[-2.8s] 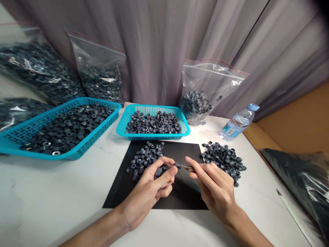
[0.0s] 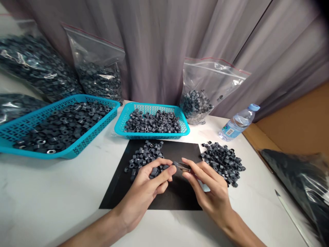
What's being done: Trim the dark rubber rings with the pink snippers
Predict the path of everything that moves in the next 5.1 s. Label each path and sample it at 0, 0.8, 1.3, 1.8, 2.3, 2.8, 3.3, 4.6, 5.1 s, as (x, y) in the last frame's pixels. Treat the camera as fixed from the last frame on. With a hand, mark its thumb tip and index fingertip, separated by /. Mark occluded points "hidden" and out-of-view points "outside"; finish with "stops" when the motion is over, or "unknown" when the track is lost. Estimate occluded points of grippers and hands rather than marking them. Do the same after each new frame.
pink snippers: (189, 171) (186, 169) (185, 169) (194, 171) (196, 174) (198, 173) (198, 176) (189, 173) (190, 175)
dark rubber ring: (175, 165) (175, 165) (174, 165) (176, 164) (180, 169) (182, 169) (181, 173) stops
left hand: (173, 166)/(170, 164) (175, 167)/(171, 165) (174, 166)/(172, 165) (175, 165)/(172, 167) (179, 168)/(177, 172) (178, 172)/(179, 169) (180, 173)/(178, 176) stops
right hand: (190, 176)/(184, 161) (190, 175)/(184, 159) (189, 175)/(182, 159) (192, 174)/(187, 158) (183, 175)/(182, 171) (184, 174)/(185, 175) (183, 175)/(185, 179) (194, 179)/(189, 162) (195, 181)/(188, 163)

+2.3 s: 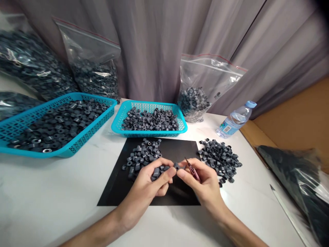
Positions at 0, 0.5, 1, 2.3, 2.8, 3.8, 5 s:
pink snippers: (193, 171) (195, 170) (194, 172) (185, 170) (186, 171) (194, 175) (185, 157)
handful of dark rubber rings: (158, 172) (157, 172) (157, 175) (156, 174) (157, 174) (160, 174) (158, 181)
left hand: (175, 165)/(174, 169) (175, 169)/(176, 167) (176, 170)/(175, 173) (175, 171)/(173, 173) (174, 170)/(173, 173) (178, 169)/(177, 174) (168, 166)/(171, 178)
right hand: (180, 172)/(179, 168) (181, 171)/(182, 172) (180, 172)/(182, 176) (191, 176)/(185, 159) (192, 177)/(185, 160) (183, 175)/(181, 174) (192, 161)/(190, 150)

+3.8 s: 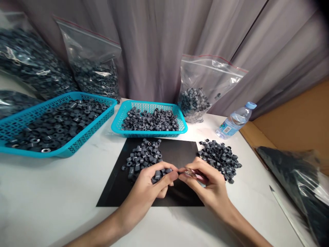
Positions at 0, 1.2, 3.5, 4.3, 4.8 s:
pink snippers: (194, 176) (185, 158) (174, 157) (174, 159) (177, 159)
handful of dark rubber rings: (160, 175) (158, 182) hidden hidden hidden
left hand: (178, 170)/(177, 175) (168, 167)/(171, 179) unknown
right hand: (183, 176)/(181, 174) (192, 162)/(190, 151) (179, 160)/(175, 156) (181, 162)/(176, 157) (182, 162)/(177, 158)

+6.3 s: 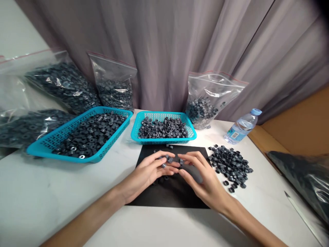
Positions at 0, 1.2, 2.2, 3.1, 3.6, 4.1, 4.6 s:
handful of dark rubber rings: (168, 162) (169, 177) (176, 177) (172, 180) stops
left hand: (167, 157)/(175, 156) (174, 170)/(182, 165) (179, 181)/(187, 166) (178, 176)/(185, 173) (175, 168)/(183, 172) (171, 164)/(181, 170) (173, 167)/(180, 172)
right hand: (184, 173)/(180, 159) (189, 178)/(186, 173) (190, 182)/(184, 175) (185, 183)/(179, 178) (191, 175)/(187, 174) (186, 180)/(182, 176) (182, 179)/(177, 175)

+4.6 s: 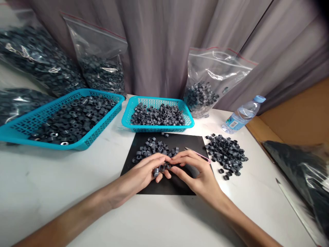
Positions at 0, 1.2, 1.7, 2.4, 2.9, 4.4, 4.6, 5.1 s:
handful of dark rubber rings: (161, 169) (163, 167) (162, 163) (167, 168) (165, 166) hidden hidden (159, 165)
left hand: (166, 156)/(174, 161) (162, 152)/(178, 159) (171, 172)/(172, 160) (169, 167)/(174, 165) (173, 169)/(175, 165) (163, 149)/(162, 160) (166, 154)/(165, 167) (171, 168)/(172, 168)
right hand: (175, 168)/(170, 163) (166, 176)/(161, 175) (179, 173)/(172, 172) (183, 165)/(180, 163) (177, 170)/(174, 171) (170, 177)/(165, 175) (177, 171)/(174, 170) (180, 172)/(174, 171)

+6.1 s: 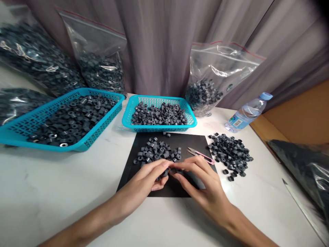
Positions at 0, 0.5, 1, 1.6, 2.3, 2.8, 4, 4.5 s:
handful of dark rubber rings: (163, 175) (160, 168) (162, 172) (164, 173) (166, 174) (157, 165) (159, 176) (159, 178)
dark rubber ring: hidden hidden hidden hidden (171, 176) (164, 177) hidden hidden
left hand: (166, 160)/(171, 161) (174, 166)/(178, 165) (177, 174)/(178, 170) (173, 170)/(176, 166) (169, 162)/(176, 169) (161, 157)/(169, 161) (169, 161)/(172, 168) (171, 162)/(172, 175)
right hand: (181, 177)/(174, 167) (187, 171)/(185, 166) (183, 170)/(181, 164) (180, 173)/(172, 165) (175, 175)/(177, 166) (174, 177)/(173, 174) (182, 175)/(170, 165) (179, 175)/(172, 170)

